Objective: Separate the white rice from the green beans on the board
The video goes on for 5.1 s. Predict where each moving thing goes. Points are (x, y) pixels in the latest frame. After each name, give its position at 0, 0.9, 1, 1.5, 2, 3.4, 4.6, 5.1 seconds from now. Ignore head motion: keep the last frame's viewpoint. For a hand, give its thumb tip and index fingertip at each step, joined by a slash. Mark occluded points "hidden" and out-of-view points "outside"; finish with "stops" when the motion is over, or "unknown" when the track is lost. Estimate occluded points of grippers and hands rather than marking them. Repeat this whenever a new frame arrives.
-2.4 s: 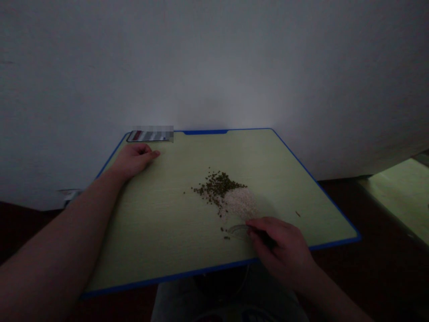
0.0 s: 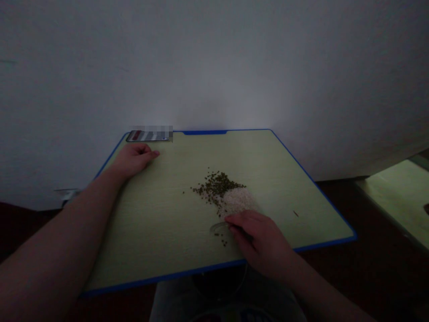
clear plastic protractor: (222, 229) (220, 241) (219, 243) (226, 255) (202, 257) (240, 214) (242, 222) (243, 210)
right hand: (234, 227)/(222, 222) (233, 238)/(222, 234) (233, 239)/(220, 236) (241, 248)/(229, 247) (213, 279)/(204, 269) (256, 222)/(243, 219) (261, 224)/(247, 224) (259, 221)/(247, 217)

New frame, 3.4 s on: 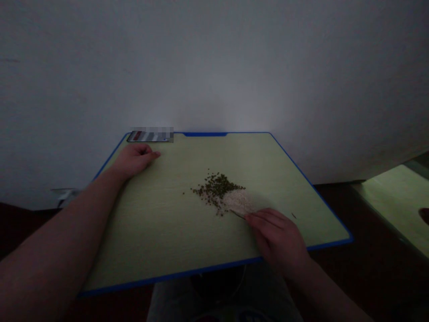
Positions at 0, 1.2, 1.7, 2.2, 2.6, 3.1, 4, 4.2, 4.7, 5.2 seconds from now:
clear plastic protractor: (239, 215) (241, 223) (242, 211) (235, 220) (230, 218) (245, 214) (232, 219) (230, 227) (242, 212) (236, 224)
right hand: (255, 223)/(242, 220) (260, 225)/(246, 225) (258, 222)/(246, 218) (252, 226)/(240, 222) (247, 226)/(236, 223) (259, 225)/(249, 220) (248, 225)/(236, 222) (248, 236)/(232, 232) (255, 221)/(246, 217) (253, 231)/(240, 228)

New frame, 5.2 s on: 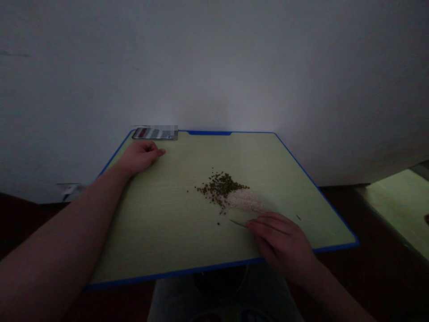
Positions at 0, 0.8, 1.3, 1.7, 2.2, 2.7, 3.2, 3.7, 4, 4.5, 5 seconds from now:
clear plastic protractor: (241, 224) (241, 234) (238, 220) (235, 218) (239, 227) (228, 230) (244, 221) (249, 219) (243, 220) (228, 236) (237, 223)
right hand: (258, 232)/(245, 228) (263, 241)/(247, 238) (255, 230)/(241, 225) (252, 228)/(240, 223) (257, 235)/(244, 232) (247, 241)/(231, 236) (261, 231)/(247, 226) (268, 228)/(255, 224) (260, 229)/(247, 225) (249, 249)/(233, 242) (255, 232)/(242, 226)

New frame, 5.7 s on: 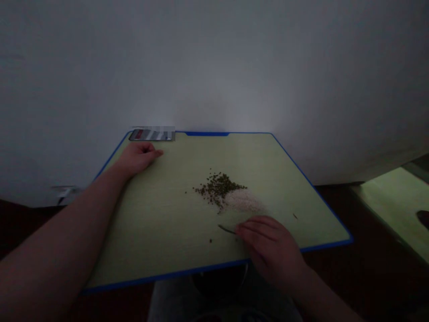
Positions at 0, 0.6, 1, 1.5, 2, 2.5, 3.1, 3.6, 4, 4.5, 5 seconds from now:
clear plastic protractor: (229, 230) (232, 218) (237, 216) (242, 212) (233, 218) (228, 221) (220, 230) (232, 227) (213, 231) (199, 241) (217, 252)
right hand: (246, 238)/(232, 233) (251, 232)/(236, 225) (256, 226)/(242, 222) (257, 223)/(244, 219) (250, 225)/(237, 222) (244, 225)/(232, 223) (237, 234)/(224, 233) (244, 226)/(235, 218) (224, 229)/(215, 224) (209, 230)/(199, 237) (230, 244)/(219, 248)

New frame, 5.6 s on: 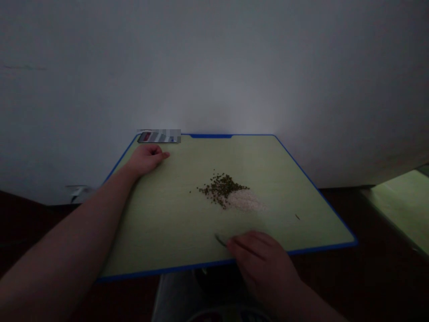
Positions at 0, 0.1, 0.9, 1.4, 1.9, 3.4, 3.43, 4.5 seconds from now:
clear plastic protractor: (223, 241) (219, 235) (243, 213) (247, 215) (244, 212) (226, 243) (226, 244) (235, 251)
right hand: (242, 253)/(224, 247) (234, 251)/(216, 242) (262, 224)/(245, 219) (263, 221)/(251, 219) (256, 217)/(246, 214) (238, 239)/(223, 233) (238, 240)/(223, 234) (247, 245)/(233, 242)

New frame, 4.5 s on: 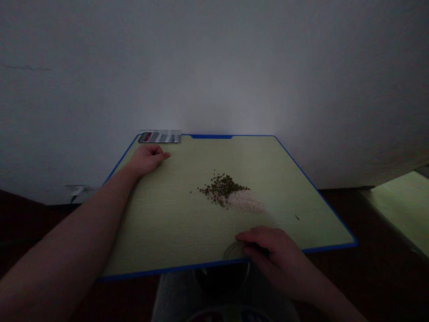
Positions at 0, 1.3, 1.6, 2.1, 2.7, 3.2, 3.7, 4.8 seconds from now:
clear plastic protractor: (235, 251) (231, 218) (212, 226) (212, 249) (207, 272) (241, 256) (243, 256) (246, 219)
right hand: (248, 245)/(234, 242) (247, 226)/(232, 221) (227, 232)/(211, 229) (232, 247)/(215, 254) (220, 269)/(211, 277) (261, 270)/(245, 272) (267, 261)/(249, 260) (262, 223)/(250, 221)

